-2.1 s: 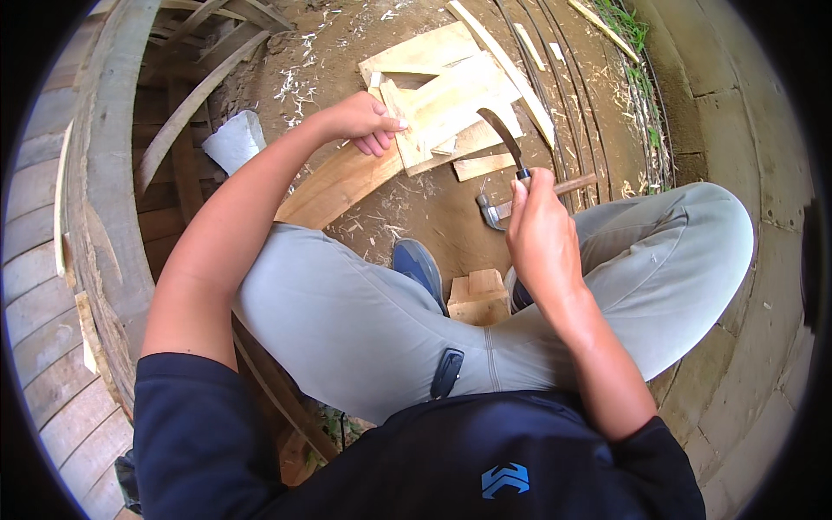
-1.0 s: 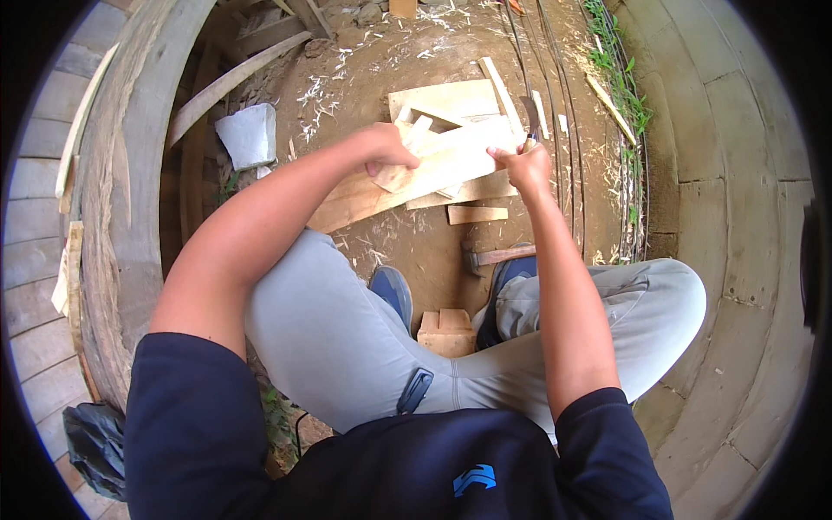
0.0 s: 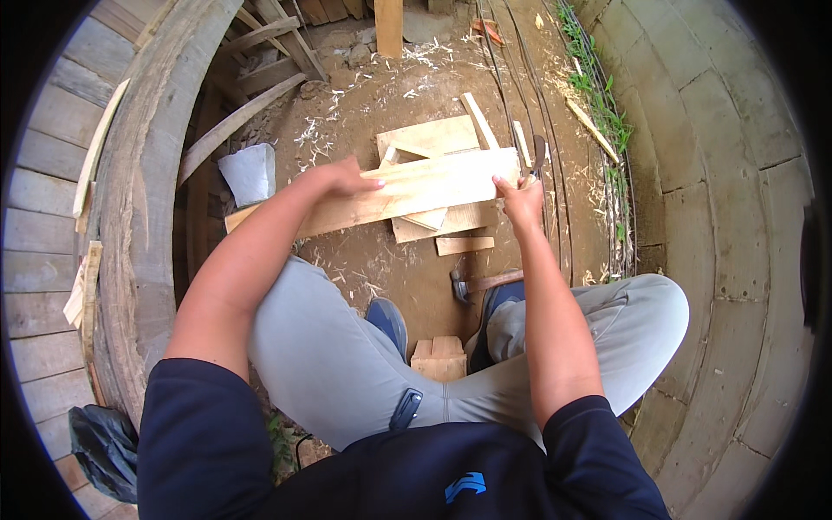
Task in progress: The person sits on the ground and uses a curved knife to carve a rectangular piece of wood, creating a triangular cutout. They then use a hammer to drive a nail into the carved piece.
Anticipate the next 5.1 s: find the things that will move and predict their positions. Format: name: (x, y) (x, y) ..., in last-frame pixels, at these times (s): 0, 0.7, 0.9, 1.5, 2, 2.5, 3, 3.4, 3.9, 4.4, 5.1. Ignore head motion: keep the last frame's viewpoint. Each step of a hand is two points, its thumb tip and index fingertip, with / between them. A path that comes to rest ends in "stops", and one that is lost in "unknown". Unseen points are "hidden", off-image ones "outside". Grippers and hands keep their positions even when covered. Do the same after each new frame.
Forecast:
curved knife with wooden handle: (536, 169) (487, 166) (460, 197) (451, 203) (450, 226) (467, 272) (451, 189) (449, 194) (448, 207) (466, 278) (487, 175)
long wooden plank: (390, 192) (404, 207) (408, 205) (409, 205) (408, 206) (419, 198) stops
left hand: (381, 187)/(350, 170) (417, 216)/(403, 197) stops
right hand: (492, 178)/(516, 184) (469, 187)/(487, 192) (455, 210)/(468, 221) (447, 216)/(464, 227) (446, 240)/(461, 247) (466, 289)/(479, 296) (450, 201)/(465, 213) (448, 207)/(463, 216) (444, 223)/(459, 230) (463, 293)/(477, 302) (485, 173)/(506, 164)

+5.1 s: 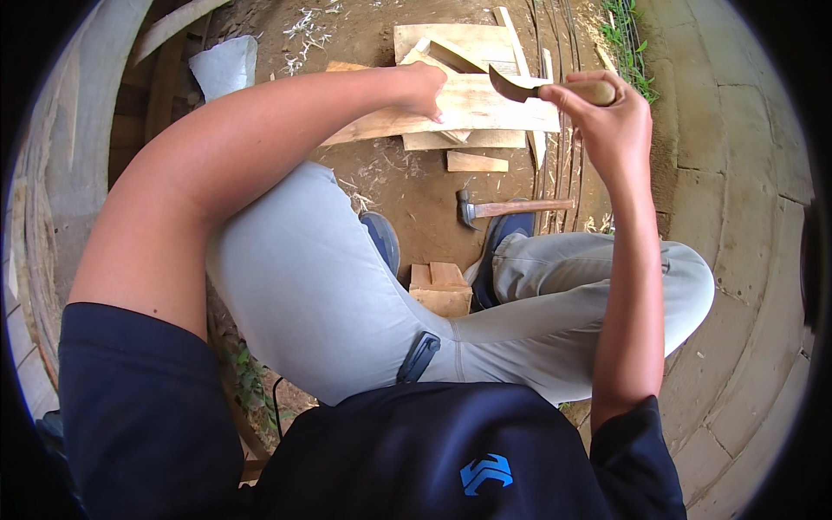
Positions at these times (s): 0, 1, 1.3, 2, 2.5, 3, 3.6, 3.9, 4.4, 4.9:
curved knife with wooden handle: (549, 91) (491, 58) (488, 59) (486, 66) (479, 99) (482, 122) (484, 81) (483, 84) (474, 103) (475, 121)
right hand: (551, 88)/(571, 86) outside outside outside (528, 22)/(512, 38) (555, 51)/(527, 76) (539, 11)/(518, 32) (535, 19)/(511, 29) (544, 48)/(515, 64) (537, 71)/(507, 89)

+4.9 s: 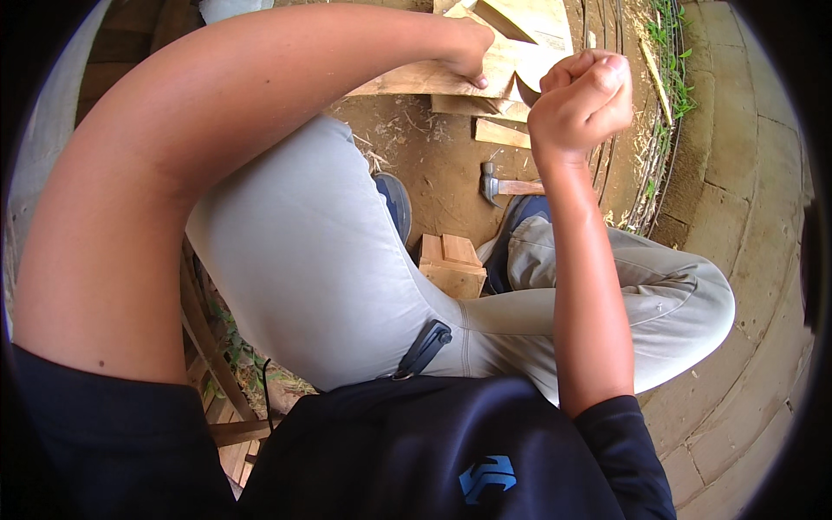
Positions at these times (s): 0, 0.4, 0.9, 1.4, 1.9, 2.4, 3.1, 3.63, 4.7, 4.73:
curved knife with wooden handle: (529, 94) (527, 109) (548, 149) (641, 65) (601, 123) (556, 90) (546, 92) (533, 98) (530, 128) (529, 127)
right hand: (611, 55)/(571, 66) (610, 84)/(568, 91) (639, 132)/(599, 132) (687, 42)/(697, 50) (602, 156)/(617, 160) (552, 110)/(556, 129) (539, 114)/(548, 132) (523, 125)/(535, 138) (529, 172)/(535, 175) (529, 173)/(535, 176)

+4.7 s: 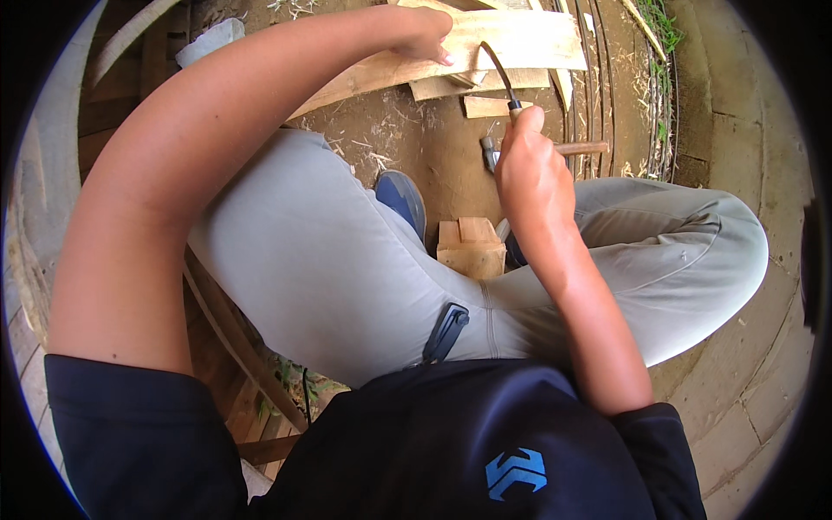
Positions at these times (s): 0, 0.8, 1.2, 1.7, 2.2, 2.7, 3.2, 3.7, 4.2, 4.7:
curved knife with wooden handle: (508, 91) (550, 130) (510, 38) (499, 42) (506, 78) (521, 115) (545, 59) (508, 41) (508, 64) (517, 113)
left hand: (449, 65)/(435, 43) (448, 64)/(431, 42) (450, 63)/(432, 40) (451, 63)/(433, 39) (450, 64)/(432, 40) (458, 72)/(458, 48) (446, 63)/(430, 40) (451, 63)/(432, 40) (452, 63)/(433, 39) (449, 65)/(451, 48)
right hand: (520, 137)/(528, 139) (537, 171)/(554, 171) (512, 58)/(524, 83) (501, 65)/(519, 88) (502, 102)/(522, 120) (510, 138)/(529, 159) (534, 88)/(544, 109) (505, 61)/(519, 84) (499, 86)/(518, 103) (509, 136)/(529, 154)

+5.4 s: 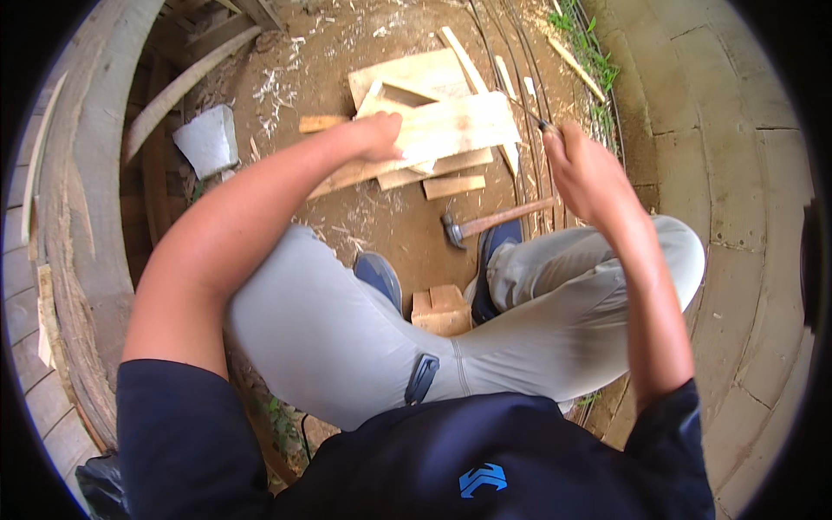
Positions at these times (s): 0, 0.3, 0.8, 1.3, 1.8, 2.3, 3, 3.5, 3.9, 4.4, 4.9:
curved knife with wooden handle: (536, 118) (460, 59) (438, 74) (453, 73) stops
long wooden plank: (406, 143) (384, 147) (381, 150) (394, 138) (373, 111) (452, 19) (467, 37) (472, 159) (489, 156) (502, 159) (472, 157)
left hand: (403, 158)/(392, 127) (406, 171)/(394, 132) (397, 176)/(389, 133) (409, 150)/(383, 114) (402, 28)/(372, 83) outside/(368, 46) outside outside outside outside outside
right hand: (550, 129)/(563, 146) (489, 70)/(485, 64) (450, 100)/(455, 78) (507, 133)/(480, 85) (558, 95)/(516, 14) outside outside outside outside outside outside

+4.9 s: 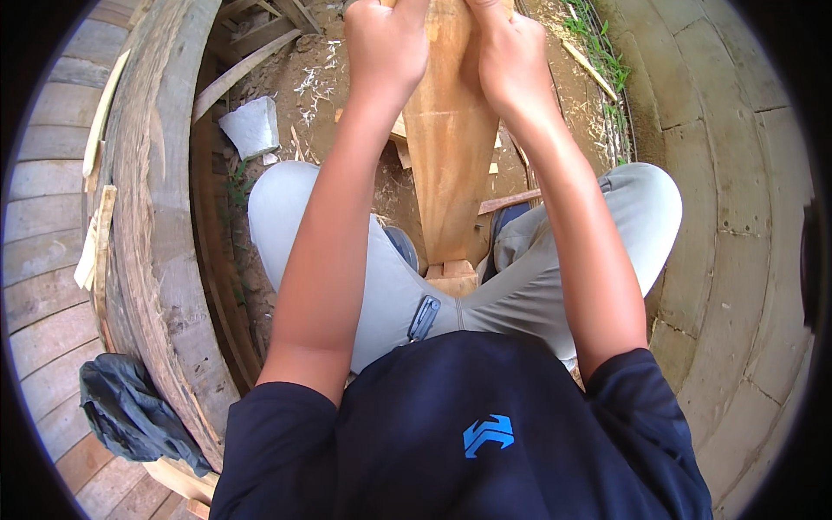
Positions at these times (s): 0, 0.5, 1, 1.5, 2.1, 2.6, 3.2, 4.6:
long wooden plank: (452, 117) (440, 109) (463, 97) (463, 124) (457, 137) (442, 123) (438, 113) (501, 8)
left hand: outside outside (406, 26)/(437, 38) (486, 169)/(475, 153) (483, 193)/(475, 179) (466, 181)/(463, 168) (458, 177)/(458, 165) (487, 7)/outside
right hand: outside outside outside outside outside/(453, 1) outside outside unknown

